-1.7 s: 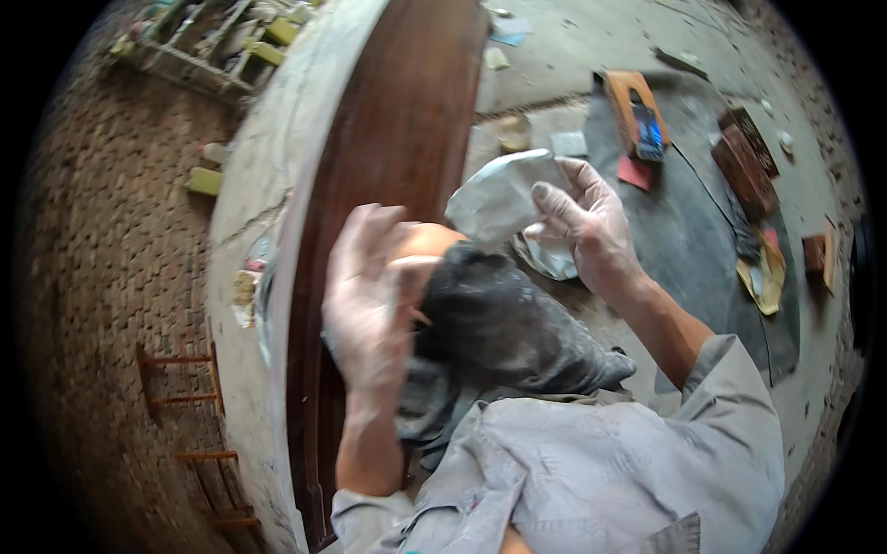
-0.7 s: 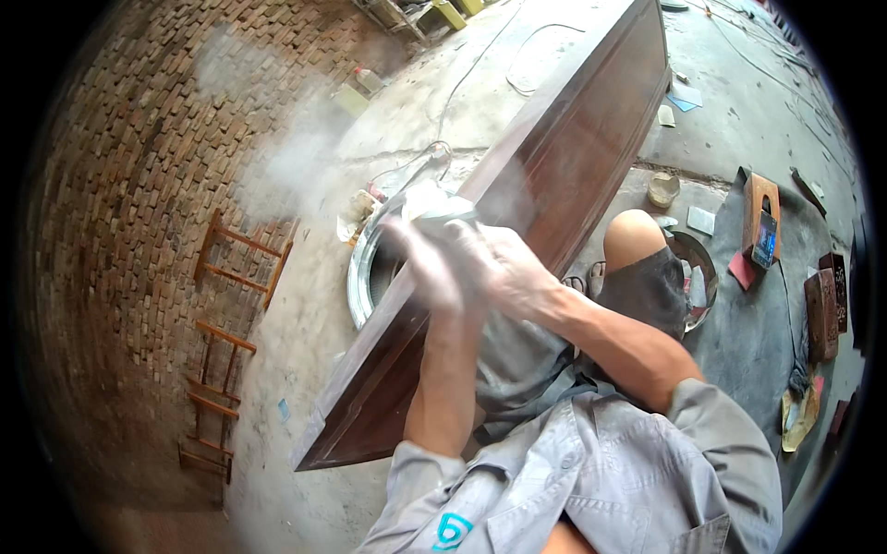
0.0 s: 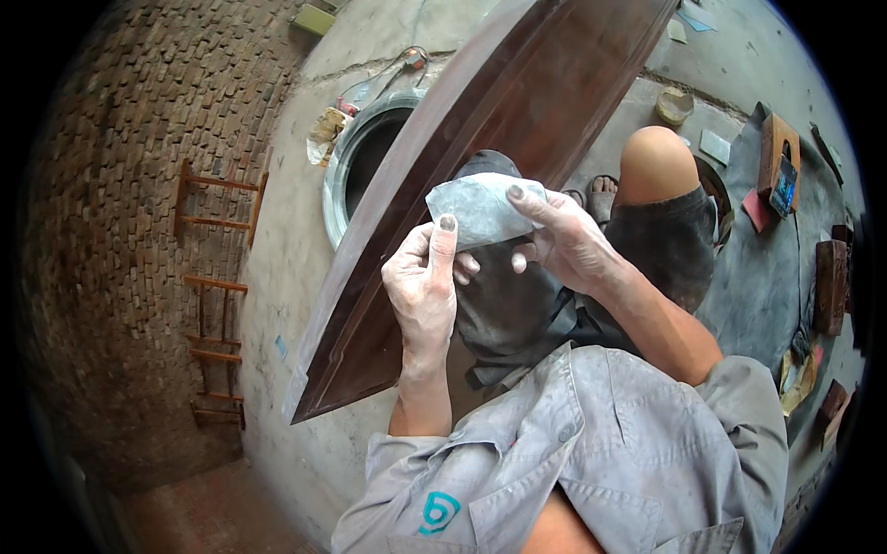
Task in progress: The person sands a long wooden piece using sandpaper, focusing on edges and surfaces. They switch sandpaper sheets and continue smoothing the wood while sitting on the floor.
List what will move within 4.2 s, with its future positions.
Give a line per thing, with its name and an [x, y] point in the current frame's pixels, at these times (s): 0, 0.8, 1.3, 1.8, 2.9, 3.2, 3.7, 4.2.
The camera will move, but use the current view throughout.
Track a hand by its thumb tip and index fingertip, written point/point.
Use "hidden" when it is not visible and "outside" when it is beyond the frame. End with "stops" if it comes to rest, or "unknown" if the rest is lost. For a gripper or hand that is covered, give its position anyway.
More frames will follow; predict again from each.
folded gray sandpaper sheet: [482, 209] [488, 227] [493, 230] [570, 62] outside outside outside outside
long dark brown wooden panel: [464, 132] [464, 132] [464, 132] [483, 105] [524, 76] [531, 57] [536, 39] [526, 39]
left hand: [447, 217]/[464, 232] [484, 234]/[478, 243] [475, 237]/[489, 247] [423, 216]/[418, 214] [434, 212]/[376, 187] [431, 216]/[377, 191] [426, 210]/[379, 188] [420, 209]/[375, 187]
right hand: [516, 185]/[486, 196] [532, 206]/[496, 216] [541, 202]/[505, 214] [586, 68]/[549, 46] outside outside outside outside

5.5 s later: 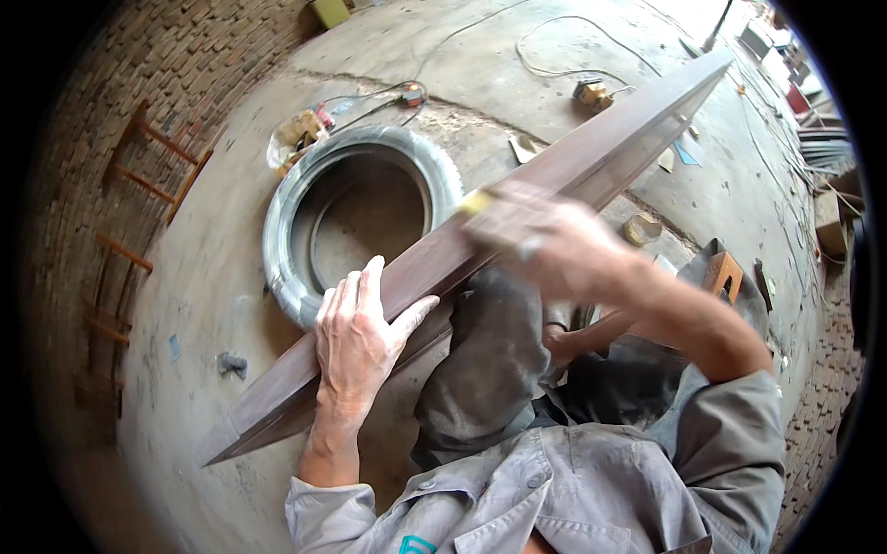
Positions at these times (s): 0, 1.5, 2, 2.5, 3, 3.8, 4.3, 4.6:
folded gray sandpaper sheet: [488, 217] [599, 150] [644, 125] [652, 119] [515, 203] [375, 286] [293, 353] [309, 330]
long dark brown wooden panel: [464, 252] [397, 309] [512, 224] [528, 211] [471, 243] [402, 311] [423, 291] [378, 329]
left hand: [425, 305]/[374, 264] [365, 354]/[312, 344] [353, 355]/[312, 343] [344, 356]/[306, 339] [346, 352]/[307, 334] [205, 397]/[230, 407] [212, 389]/[232, 405] [213, 383]/[229, 400]
right hand: [533, 228]/[491, 197] [480, 257]/[450, 219] [643, 152]/[641, 115] [651, 120]/[651, 108] [547, 244]/[505, 201] [417, 307]/[363, 285] [325, 360]/[294, 343] [339, 349]/[299, 332]

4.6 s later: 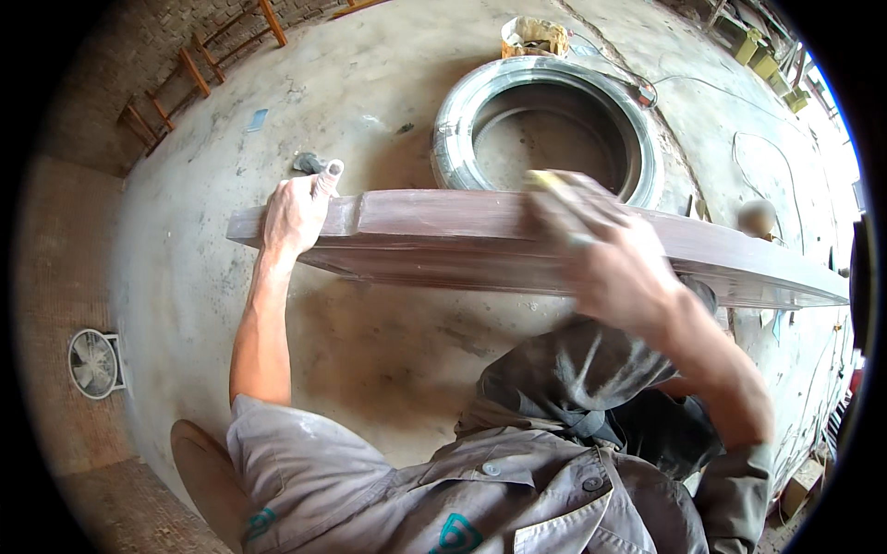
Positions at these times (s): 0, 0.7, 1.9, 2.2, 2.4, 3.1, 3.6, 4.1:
folded gray sandpaper sheet: [557, 198] [497, 212] [454, 234] [390, 231] [398, 230] [701, 250] [467, 218] [413, 253]
long dark brown wooden panel: [554, 247] [598, 246] [566, 246] [545, 244] [568, 245] [561, 247] [617, 248] [534, 254]
left hand: [336, 164]/[322, 197] [338, 169]/[326, 200] [340, 167]/[326, 203] [340, 164]/[326, 197] [333, 168]/[321, 198] [330, 167]/[317, 199] [386, 196]/[368, 158] [383, 278]/[393, 209]
right hand: [571, 239]/[544, 191] [500, 257]/[481, 200] [468, 292]/[444, 231] [395, 284]/[373, 230] [415, 287]/[399, 235] [694, 291]/[689, 235] [491, 247]/[466, 221] [660, 174]/[646, 148]

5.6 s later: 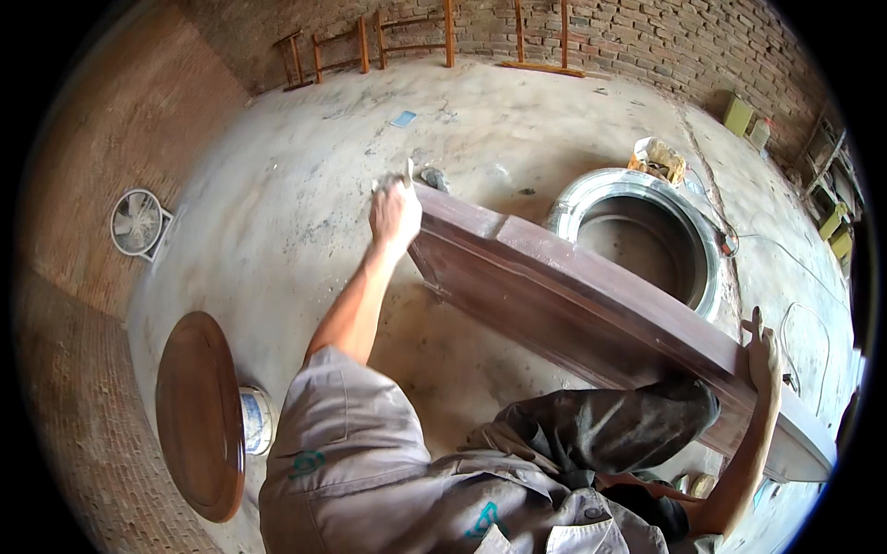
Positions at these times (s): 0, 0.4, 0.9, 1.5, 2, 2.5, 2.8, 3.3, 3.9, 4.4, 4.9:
folded gray sandpaper sheet: [398, 180] [392, 181] [420, 187] [410, 186] [480, 221] [480, 226] [472, 238] [440, 209] [370, 181] [385, 181] [371, 185]
left hand: [405, 190]/[405, 185] [398, 181]/[399, 180] [431, 194]/[428, 186] [426, 185]/[421, 192] [491, 232]/[498, 213] [485, 235]/[493, 218] [479, 251]/[485, 232] [451, 216]/[450, 216] [381, 183]/[383, 185] [393, 181]/[394, 180] [381, 170]/[379, 190]
right hand: [752, 329]/[752, 314] [754, 335]/[754, 316] [752, 327]/[749, 317] [752, 312]/[748, 324] stops

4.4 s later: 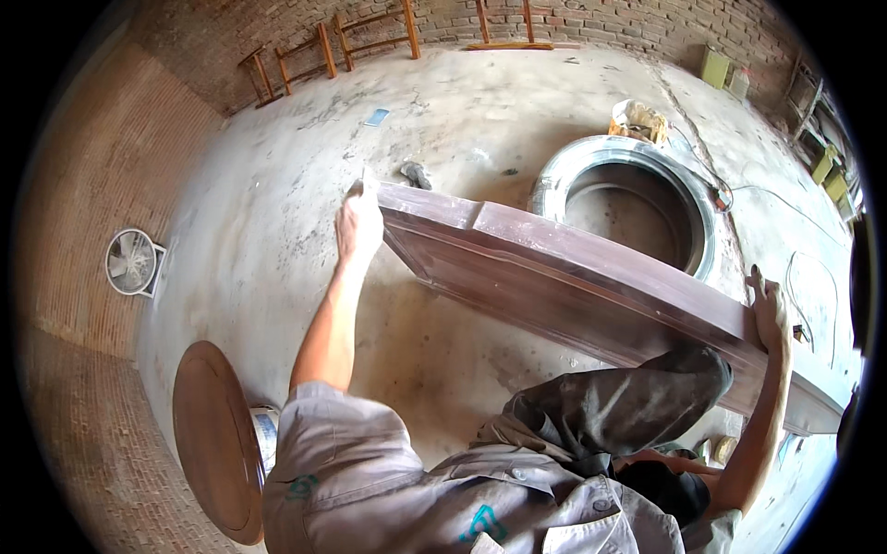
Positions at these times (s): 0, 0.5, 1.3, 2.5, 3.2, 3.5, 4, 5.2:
folded gray sandpaper sheet: [362, 186] [349, 192] [356, 181] [486, 227] [535, 236] [732, 286] [816, 383] [821, 380]
long dark brown wooden panel: [585, 284] [591, 287] [584, 283] [597, 288] [625, 318] [789, 375] [786, 385] [804, 391]
left hand: [369, 184]/[371, 183] [356, 175]/[359, 195] [380, 184]/[384, 195] [497, 244]/[502, 219] [554, 259]/[562, 240] [734, 293]/[735, 265] [690, 339]/[697, 302] [695, 334]/[700, 295]
right hand: [758, 272]/[756, 287] [754, 271]/[752, 282] [755, 269]/[753, 278] [756, 271]/[756, 280] [747, 312]/[743, 298] [739, 326]/[773, 270] [807, 392]/[823, 368] [819, 385]/[824, 378]

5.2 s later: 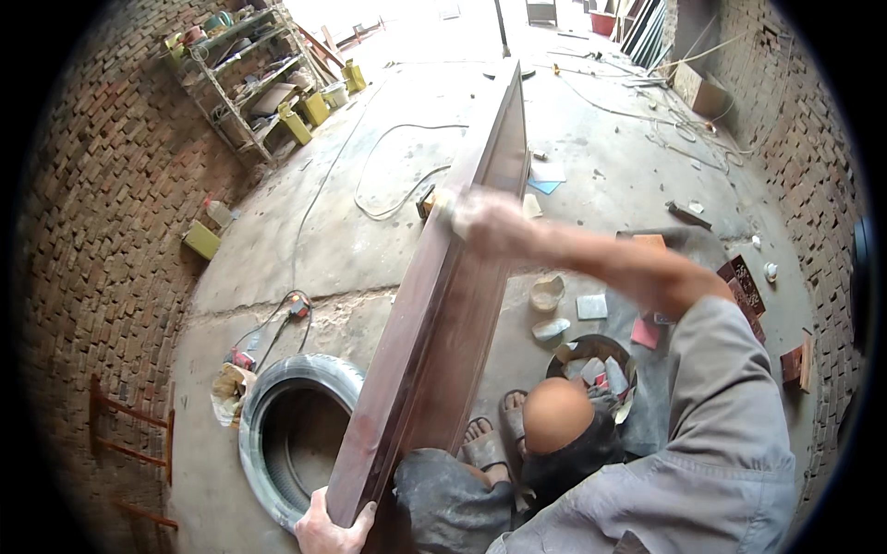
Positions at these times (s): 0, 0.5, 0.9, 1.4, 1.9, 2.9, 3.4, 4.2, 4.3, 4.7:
folded gray sandpaper sheet: [449, 211] [401, 306] [431, 254] [465, 199] [477, 225] [507, 96] [517, 89] [526, 65] [529, 78] [509, 96]
long dark brown wooden panel: [441, 305] [403, 360] [460, 349] [477, 280] [473, 212] [501, 152] [507, 154] [511, 158] [515, 156] [505, 157]
left hand: [371, 505]/[337, 489] [358, 521]/[325, 507] outside/[343, 525] [387, 540]/[359, 510] [442, 400]/[402, 357] [483, 275]/[453, 250] [481, 284]/[452, 260] stops
right hand: [454, 217]/[449, 201] [418, 292]/[406, 283] unknown

